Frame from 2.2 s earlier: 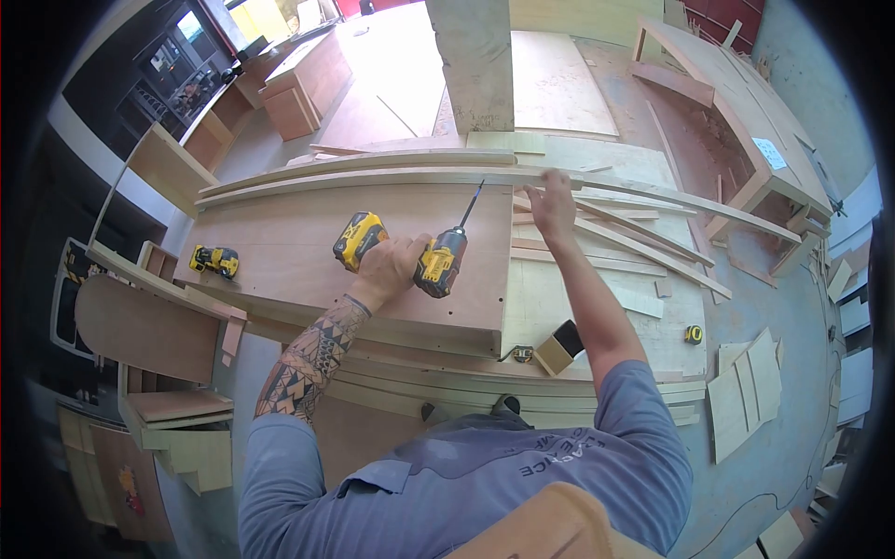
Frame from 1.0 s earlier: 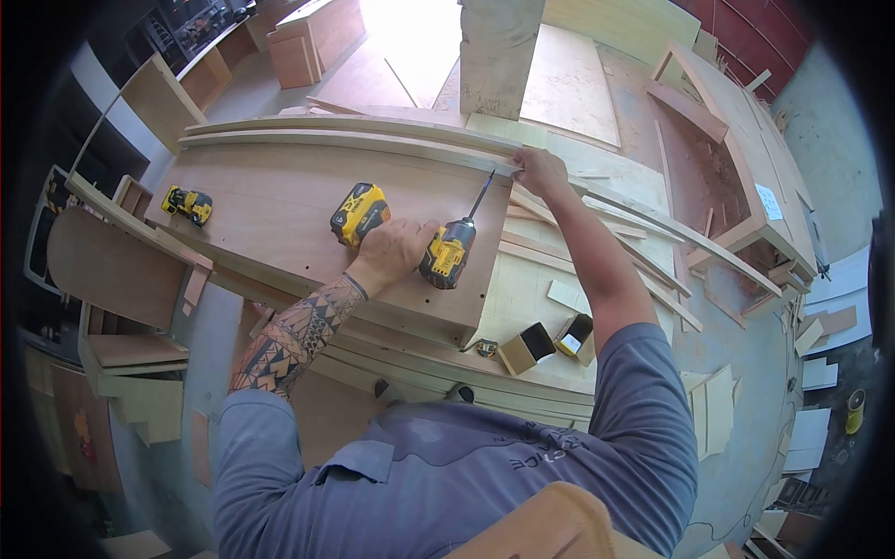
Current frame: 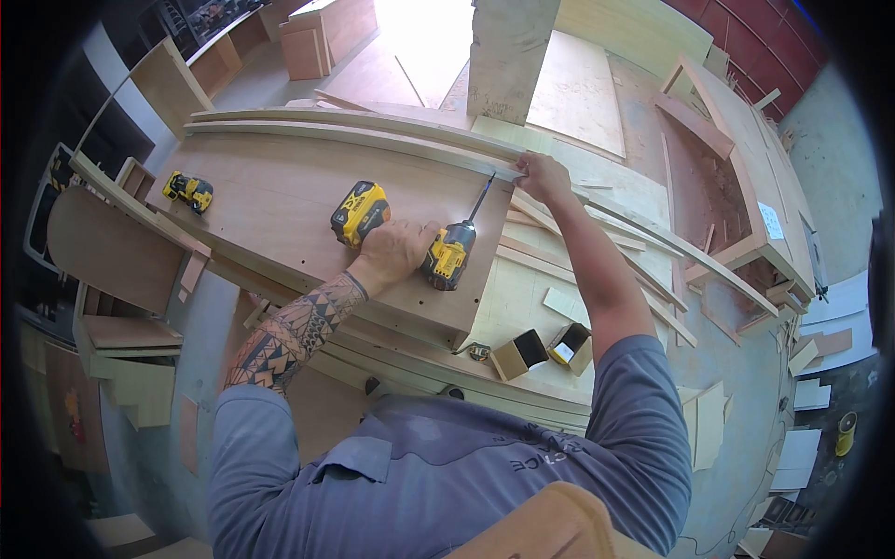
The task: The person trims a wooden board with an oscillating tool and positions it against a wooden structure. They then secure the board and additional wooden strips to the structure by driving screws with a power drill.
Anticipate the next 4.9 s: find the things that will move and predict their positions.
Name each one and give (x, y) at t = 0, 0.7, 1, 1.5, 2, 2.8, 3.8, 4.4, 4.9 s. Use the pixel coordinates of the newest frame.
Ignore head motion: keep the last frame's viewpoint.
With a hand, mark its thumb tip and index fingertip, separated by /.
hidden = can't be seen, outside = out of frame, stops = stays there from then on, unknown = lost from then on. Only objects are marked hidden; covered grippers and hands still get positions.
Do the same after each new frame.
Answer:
yellow and black cordless drill: (445, 254) (447, 254) (448, 254) (451, 253) (455, 247) (454, 243) (210, 306) (176, 299) (163, 287)
long narrow wooden strip: (447, 154) (449, 154) (448, 154) (448, 159) (447, 160) (446, 157) (398, 134) stops
small dark screw: hidden hidden hidden hidden hidden hidden (331, 206) (230, 218) (212, 207)
left hand: (423, 240)/(434, 225) (425, 239)/(436, 225) (427, 239)/(433, 229) (429, 238)/(434, 230) (433, 234)/(439, 224) (434, 227)/(440, 221) (220, 320)/(216, 307) (183, 308)/(180, 296) (170, 294)/(162, 266)
right hand: (517, 183)/(521, 168) (518, 184)/(522, 167) (517, 183)/(522, 167) (517, 184)/(521, 170) (517, 185)/(523, 172) (519, 184)/(522, 172) (332, 204)/(335, 200) (230, 214)/(229, 220) (216, 202)/(210, 209)

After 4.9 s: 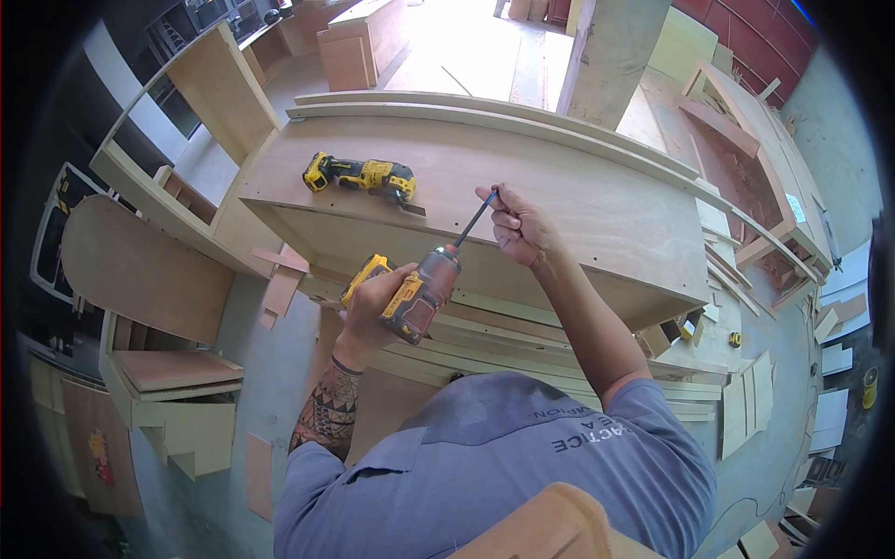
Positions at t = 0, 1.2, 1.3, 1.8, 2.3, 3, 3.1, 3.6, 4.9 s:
yellow and black cordless drill: (417, 296) (444, 179) (446, 180) (450, 176) (450, 177) (451, 176) (451, 176) (450, 177) (455, 162)
long narrow wooden strip: (580, 144) (571, 143) (567, 143) (567, 143) (565, 142) stops
small dark screw: (498, 189) (485, 118) (485, 122) (484, 116) (485, 115) (485, 115) (485, 115) (485, 116) hidden
left hand: (429, 306)/(419, 265) (423, 168)/(435, 155) (423, 168)/(435, 155) (433, 163)/(436, 156) (433, 164)/(437, 156) (432, 164)/(437, 156) (433, 164)/(437, 156) (430, 164)/(431, 160) (437, 152)/(441, 147)
right hand: (506, 183)/(496, 191) (521, 128)/(523, 114) (514, 128)/(515, 116) stops

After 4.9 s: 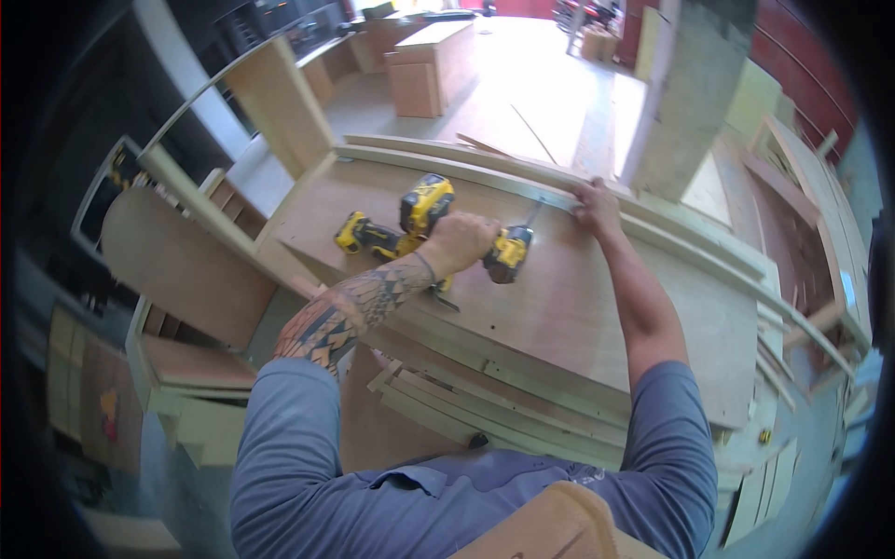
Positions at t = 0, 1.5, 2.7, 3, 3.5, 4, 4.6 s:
yellow and black cordless drill: (503, 250) (388, 445) (560, 452) (585, 463) (582, 457) (525, 466) (667, 332)
long narrow wooden strip: (626, 224) (615, 257) (747, 324) (747, 324) (747, 324) (704, 278) (724, 304)
small dark screw: hidden hidden (686, 369) (692, 378) (691, 360) (623, 344) (734, 330)
left hand: (484, 235)/(489, 229) (404, 456)/(397, 451) (574, 465)/(579, 448) (602, 473)/(593, 467) (600, 467)/(606, 443) (555, 473)/(553, 449) (684, 355)/(666, 336)
right hand: (576, 210)/(577, 194) (567, 237)/(571, 216) (691, 371)/(683, 367) (702, 375)/(692, 371) (688, 366)/(675, 365) (691, 262)/(694, 264) (690, 299)/(695, 276)

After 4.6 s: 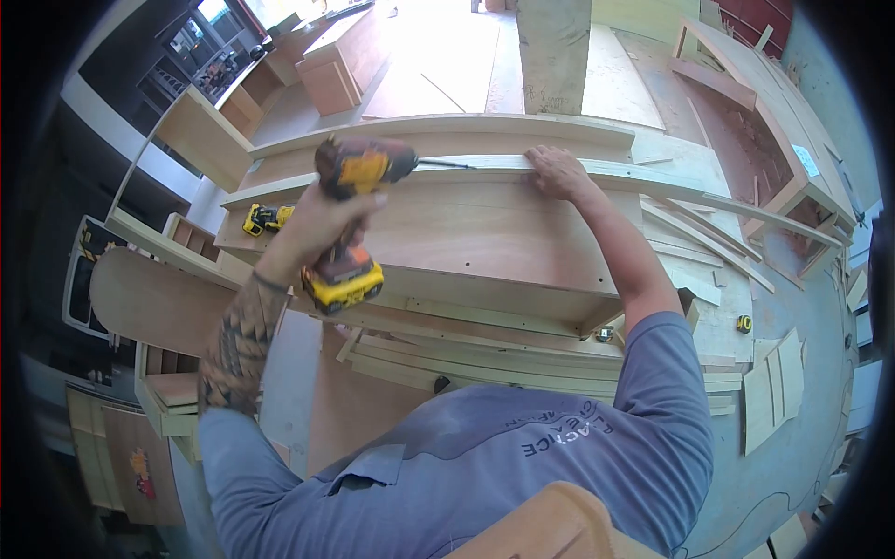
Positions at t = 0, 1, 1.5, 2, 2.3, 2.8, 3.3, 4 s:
yellow and black cordless drill: (355, 189) (431, 115) (434, 113) (444, 114) (443, 116) (440, 115) (371, 234) (368, 389)
long narrow wooden strip: (552, 168) (552, 169) (549, 169) (549, 170) (547, 171) (543, 168) (524, 180) (520, 198)
small dark screw: (471, 168) (509, 159) (509, 162) (511, 163) (508, 165) (505, 162) hidden hidden
left hand: (381, 200)/(378, 195) (456, 128)/(441, 136) (457, 132)/(441, 139) (460, 134)/(441, 142) (461, 136)/(440, 144) (458, 137)/(443, 147) (390, 243)/(392, 242) (379, 394)/(377, 391)
right hand: (528, 178)/(528, 156) (527, 184)/(531, 164) (526, 184)/(529, 164) (525, 187)/(527, 164) (523, 187)/(524, 164) (521, 181)/(522, 161) (518, 192)/(520, 180) (660, 325)/(664, 321)

